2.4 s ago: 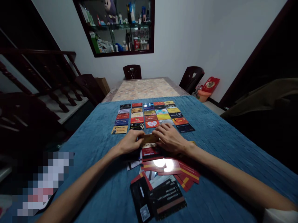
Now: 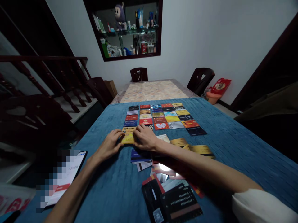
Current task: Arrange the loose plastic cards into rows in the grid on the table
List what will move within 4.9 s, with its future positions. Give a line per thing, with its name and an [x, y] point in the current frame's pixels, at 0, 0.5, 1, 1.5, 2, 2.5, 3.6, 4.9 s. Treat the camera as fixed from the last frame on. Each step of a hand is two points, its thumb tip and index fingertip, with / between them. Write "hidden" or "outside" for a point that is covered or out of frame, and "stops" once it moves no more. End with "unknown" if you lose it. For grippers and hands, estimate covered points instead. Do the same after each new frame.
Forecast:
black card with gold markings: [162, 156] [162, 156] [162, 156] [162, 156] [162, 156] [162, 156] [162, 156] [161, 142]
left hand: [123, 142]/[125, 137] [122, 144]/[124, 141] [122, 143]/[124, 141] [122, 142]/[124, 141] [124, 141]/[127, 139] [143, 144]/[146, 141] [155, 149]/[155, 147] [153, 143]/[150, 149]
right hand: [134, 144]/[134, 135] [132, 145]/[133, 138] [131, 144]/[134, 138] [133, 143]/[134, 139] [145, 136]/[143, 134] [164, 138]/[161, 136] [168, 148]/[165, 143] [167, 141]/[169, 145]

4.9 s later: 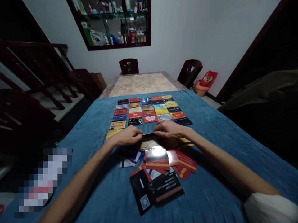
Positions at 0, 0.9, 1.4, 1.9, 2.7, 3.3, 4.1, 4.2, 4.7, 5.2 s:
black card with gold markings: [149, 134] [150, 134] [149, 138] [149, 130] [147, 129] [148, 130] [145, 126] [145, 125] [144, 123] [137, 116]
left hand: [141, 136]/[138, 143] [139, 136]/[139, 141] [139, 139]/[142, 143] [141, 137]/[142, 141] [141, 130]/[143, 129] [140, 131]/[143, 129] [137, 127]/[140, 123] [137, 127]/[141, 122] [136, 127]/[140, 117] [130, 121]/[133, 111]
right hand: [155, 133]/[157, 137] [158, 134]/[156, 135] [159, 134]/[156, 136] [153, 126]/[153, 127] [153, 127]/[149, 125] [154, 127]/[150, 127] [154, 127]/[148, 121] [154, 126]/[148, 121] [151, 126]/[147, 118] [143, 121]/[141, 112]

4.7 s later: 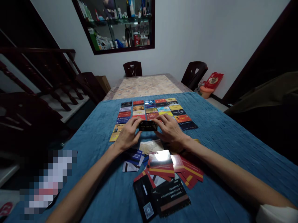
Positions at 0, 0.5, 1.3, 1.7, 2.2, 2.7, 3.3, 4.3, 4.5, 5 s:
black card with gold markings: [148, 126] [141, 118] [138, 124] [138, 125] [139, 125] [139, 125] [139, 125] hidden hidden [138, 124]
left hand: [140, 130]/[144, 120] [134, 123]/[137, 113] [133, 128]/[135, 123] [133, 129]/[134, 125] [133, 129]/[135, 126] [133, 128]/[135, 126] [133, 128]/[135, 126] [144, 132]/[147, 129] [149, 135]/[151, 132] [171, 146]/[173, 142]
right hand: [155, 129]/[151, 121] [147, 124]/[144, 115] [144, 127]/[143, 122] [144, 129]/[144, 125] [144, 128]/[144, 125] [144, 128]/[144, 125] [145, 127]/[145, 125] [148, 119]/[149, 121] [159, 124]/[161, 126] [186, 137]/[184, 136]

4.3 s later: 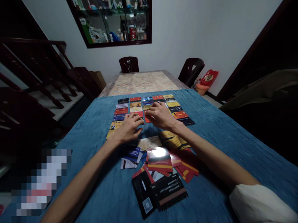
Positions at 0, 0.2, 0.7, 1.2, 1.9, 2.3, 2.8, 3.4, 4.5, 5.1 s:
gold plastic card: [185, 142] [185, 142] [185, 142] [192, 140] [194, 137] [190, 133] [188, 130] [184, 128] [167, 121] [153, 117]
left hand: [142, 129]/[145, 126] [147, 132]/[149, 129] [169, 142]/[171, 138] [186, 148]/[182, 143] [187, 141]/[183, 142] [176, 132]/[180, 134] [173, 131]/[180, 129] [169, 127]/[175, 126] [155, 124]/[161, 117] [146, 123]/[150, 113]
right hand: [145, 115]/[147, 118] [157, 121]/[158, 123] [183, 133]/[181, 132] [193, 146]/[187, 135] [195, 141]/[191, 138] [192, 133]/[189, 136] [190, 133]/[182, 127] [187, 131]/[183, 124] [171, 125]/[169, 117] [159, 122]/[155, 113]

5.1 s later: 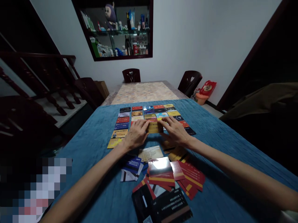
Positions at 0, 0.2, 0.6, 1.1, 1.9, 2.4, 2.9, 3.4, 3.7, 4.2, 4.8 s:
gold plastic card: [155, 127] [149, 124] [142, 116] [138, 110] [137, 112] stops
left hand: [148, 133]/[151, 122] [143, 130]/[146, 120] [134, 122]/[139, 114] [133, 114]/[135, 110] [132, 115]/[134, 114] [132, 116]/[135, 115] [132, 116]/[135, 115] [132, 116]/[135, 115] [132, 117]/[135, 115] [133, 115]/[135, 114] [144, 120]/[146, 122]
right hand: [161, 131]/[156, 122] [157, 128]/[152, 120] [149, 120]/[145, 114] [144, 113]/[142, 110] [143, 115]/[141, 113] [143, 115]/[141, 114] [142, 115]/[141, 114] [142, 114]/[140, 113] [142, 114]/[140, 113] [145, 113]/[143, 112] [157, 118]/[157, 119]

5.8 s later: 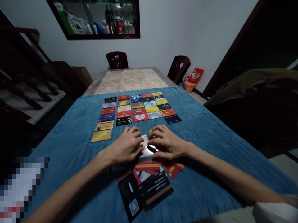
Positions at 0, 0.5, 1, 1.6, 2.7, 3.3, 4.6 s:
dark red card with QR code: [147, 152] [148, 155] [147, 153] [146, 144] [145, 139] [146, 137] [141, 133]
left hand: [142, 148]/[142, 148] [142, 165]/[141, 157] [142, 160]/[141, 158] [137, 145]/[141, 149] [137, 140]/[143, 139] [138, 139]/[143, 139] [131, 136]/[136, 130]
right hand: [152, 158]/[148, 147] [153, 162]/[148, 152] [153, 157]/[152, 151] [155, 141]/[150, 140] [156, 137]/[149, 134] [154, 139]/[149, 132] [149, 135]/[143, 127]

